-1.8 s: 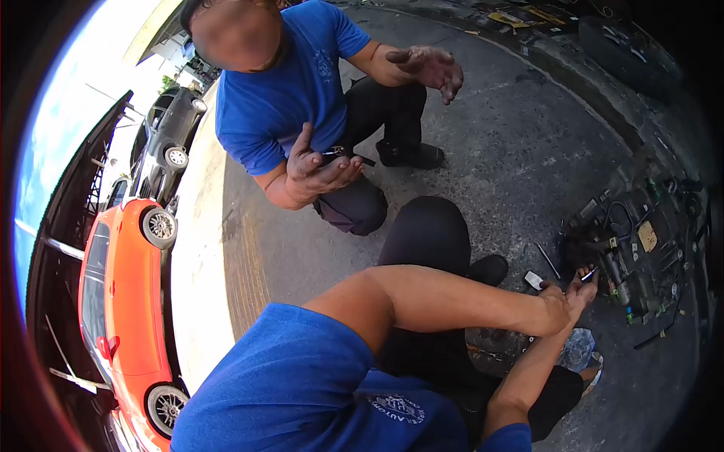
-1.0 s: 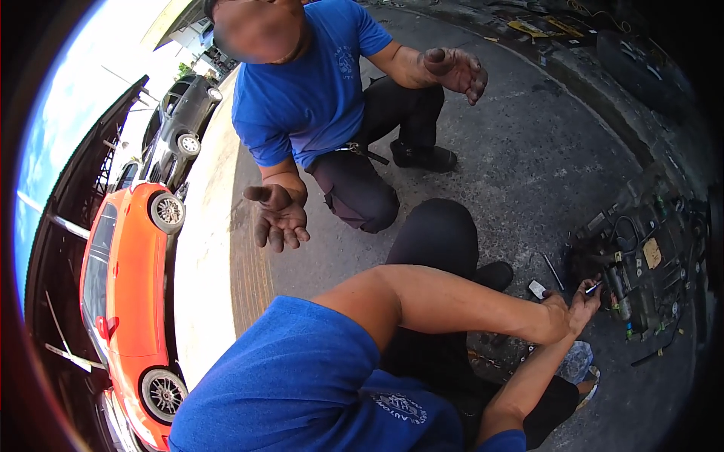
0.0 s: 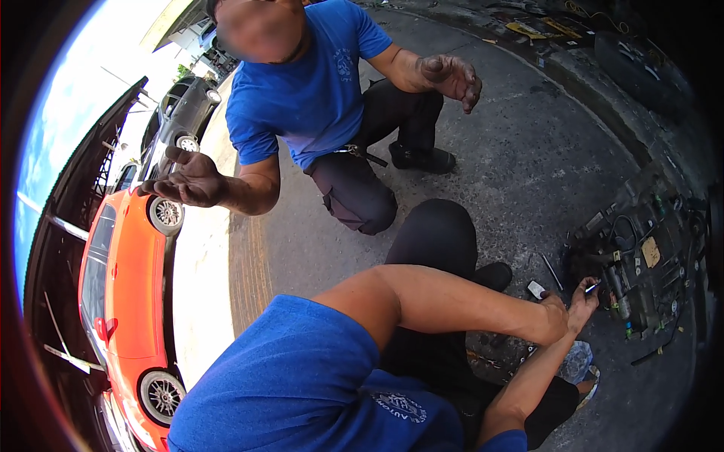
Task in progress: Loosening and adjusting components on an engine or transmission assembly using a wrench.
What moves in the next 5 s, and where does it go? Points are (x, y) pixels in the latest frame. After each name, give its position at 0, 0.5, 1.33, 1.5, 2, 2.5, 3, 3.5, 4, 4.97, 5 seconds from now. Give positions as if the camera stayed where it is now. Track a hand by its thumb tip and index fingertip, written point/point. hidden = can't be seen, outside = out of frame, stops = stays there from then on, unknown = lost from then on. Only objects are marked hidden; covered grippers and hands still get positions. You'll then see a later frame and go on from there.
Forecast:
silver deep socket: (590, 287) (589, 287) (587, 283) (586, 283) (584, 288) (588, 285) (587, 283) (589, 285) (585, 282) (582, 272) (584, 276)
left hand: (544, 334)/(548, 325) (544, 332)/(547, 322) (544, 326)/(548, 316) (545, 324)/(548, 314) (541, 324)/(544, 314) (544, 325)/(547, 315) (542, 324)/(545, 316) (544, 326)/(548, 317) (540, 323)/(545, 314) (578, 265)/(573, 267) (581, 267)/(578, 270)

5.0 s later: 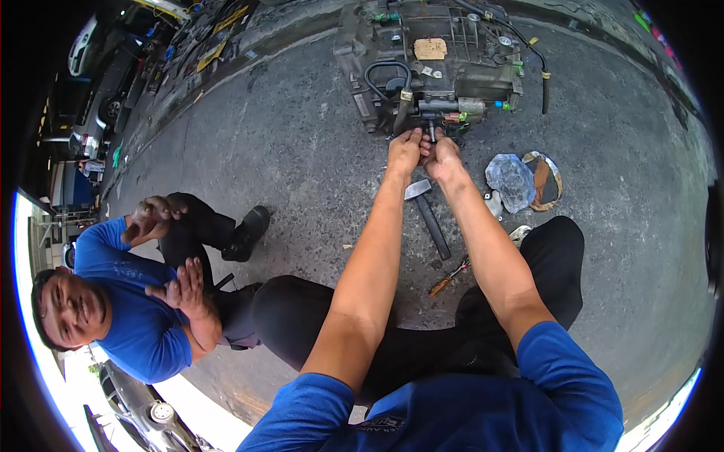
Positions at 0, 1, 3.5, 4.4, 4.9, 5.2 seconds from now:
silver deep socket: (432, 132) (458, 132) (466, 132) hidden hidden hidden
left hand: (419, 132)/(422, 136) (448, 117)/(454, 121) unknown
right hand: (435, 127)/(428, 131) (458, 132)/(456, 132) (469, 138)/(457, 134) (455, 128)/(447, 130) (454, 132)/(447, 131) (450, 120)/(443, 123)

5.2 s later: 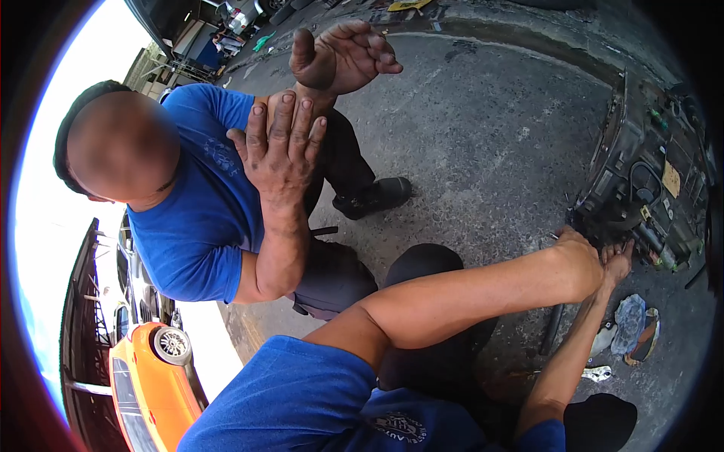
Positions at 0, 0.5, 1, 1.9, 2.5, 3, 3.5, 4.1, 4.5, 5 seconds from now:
silver deep socket: hidden (626, 250) (624, 253) (620, 258) (629, 254) (630, 267) (604, 270) (604, 263) (618, 269) (636, 260)
left hand: (583, 293)/(579, 278) (604, 304)/(611, 271) (434, 191)/(430, 194) (515, 385)/(524, 375) (539, 217)/(537, 208) (560, 197)/(563, 192) (566, 223)/(565, 222) (605, 252)/(607, 258) (625, 256)/(621, 264) (637, 251)/(636, 257)
right hand: (630, 240)/(623, 238) (629, 251)/(623, 250) (633, 244)/(627, 244) (628, 258)/(623, 251) (635, 252)/(639, 248) (636, 264)/(638, 258) (604, 273)/(603, 266) (605, 271)/(603, 267) (622, 272)/(623, 266) (638, 264)/(641, 259)

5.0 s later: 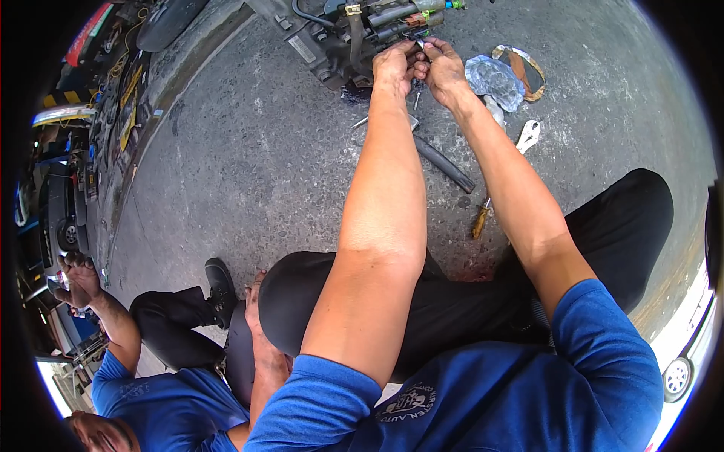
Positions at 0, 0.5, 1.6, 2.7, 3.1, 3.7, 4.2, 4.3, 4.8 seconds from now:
right hand: (426, 44)/(424, 39) (429, 33)/(421, 34) (427, 44)/(418, 52) (427, 44)/(415, 58) (436, 42)/(420, 57) (438, 42)/(424, 57) (427, 42)/(414, 56) (432, 40)/(420, 53) (434, 41)/(421, 56)

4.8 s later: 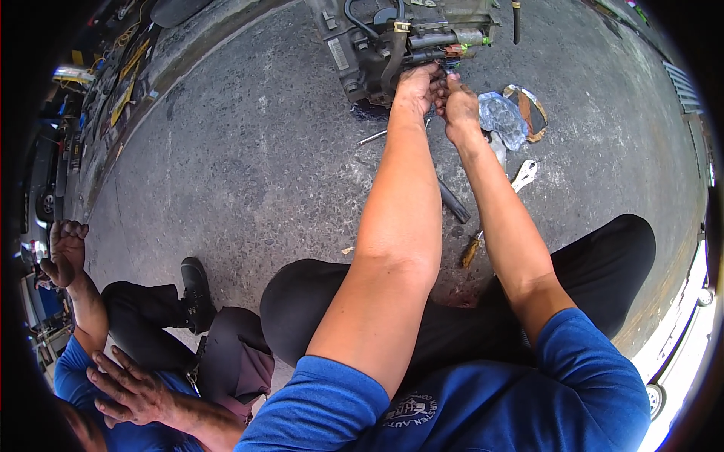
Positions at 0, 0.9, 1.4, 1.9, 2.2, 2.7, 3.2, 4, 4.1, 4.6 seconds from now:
silver deep socket: (448, 73) (447, 73) (447, 77) (453, 75) (445, 72) (456, 82) (454, 62) (454, 65) (456, 64) (457, 40)
left hand: (438, 61)/(447, 73) (433, 61)/(440, 72) (437, 65)/(444, 74) (441, 61)/(444, 69) (435, 61)/(443, 71) (436, 64)/(450, 72) (434, 60)/(448, 63) (433, 60)/(451, 68) (433, 60)/(451, 68) (445, 75)/(460, 79)
right hand: (460, 73)/(444, 86) (457, 73)/(440, 80) (453, 72)/(437, 82) (461, 71)/(445, 80) (452, 73)/(440, 82) (464, 85)/(453, 96) (457, 62)/(457, 74) (462, 59)/(454, 68) (462, 59)/(454, 68) (469, 49)/(462, 62)

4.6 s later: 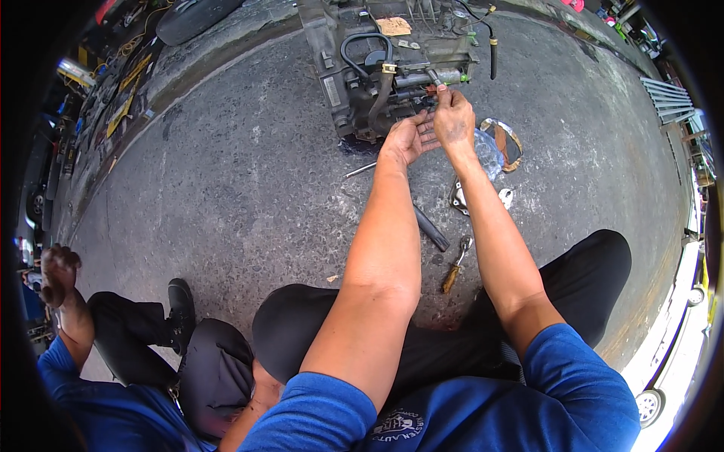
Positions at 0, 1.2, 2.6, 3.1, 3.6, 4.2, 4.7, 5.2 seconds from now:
silver deep socket: (436, 78) (407, 79) (421, 174) (441, 142) (468, 112) (469, 103) (441, 89) (436, 80)
ratchet wrench with yellow handle: (457, 264) (457, 264) (461, 267) (470, 169) (489, 148) (493, 132) (491, 109) (488, 81)
left hand: (424, 111)/(437, 114) (413, 112)/(425, 115) (415, 158)/(420, 164) (449, 131)/(457, 132) (461, 81)/(472, 82) (470, 84)/(480, 88) (435, 90)/(456, 92) (436, 88)/(448, 88)
right hand: (445, 86)/(439, 98) (408, 89)/(418, 94) (450, 246)/(461, 258) (456, 165)/(456, 161) (476, 125)/(475, 124) (479, 123)/(482, 113) (463, 113)/(463, 97) (463, 99)/(469, 87)

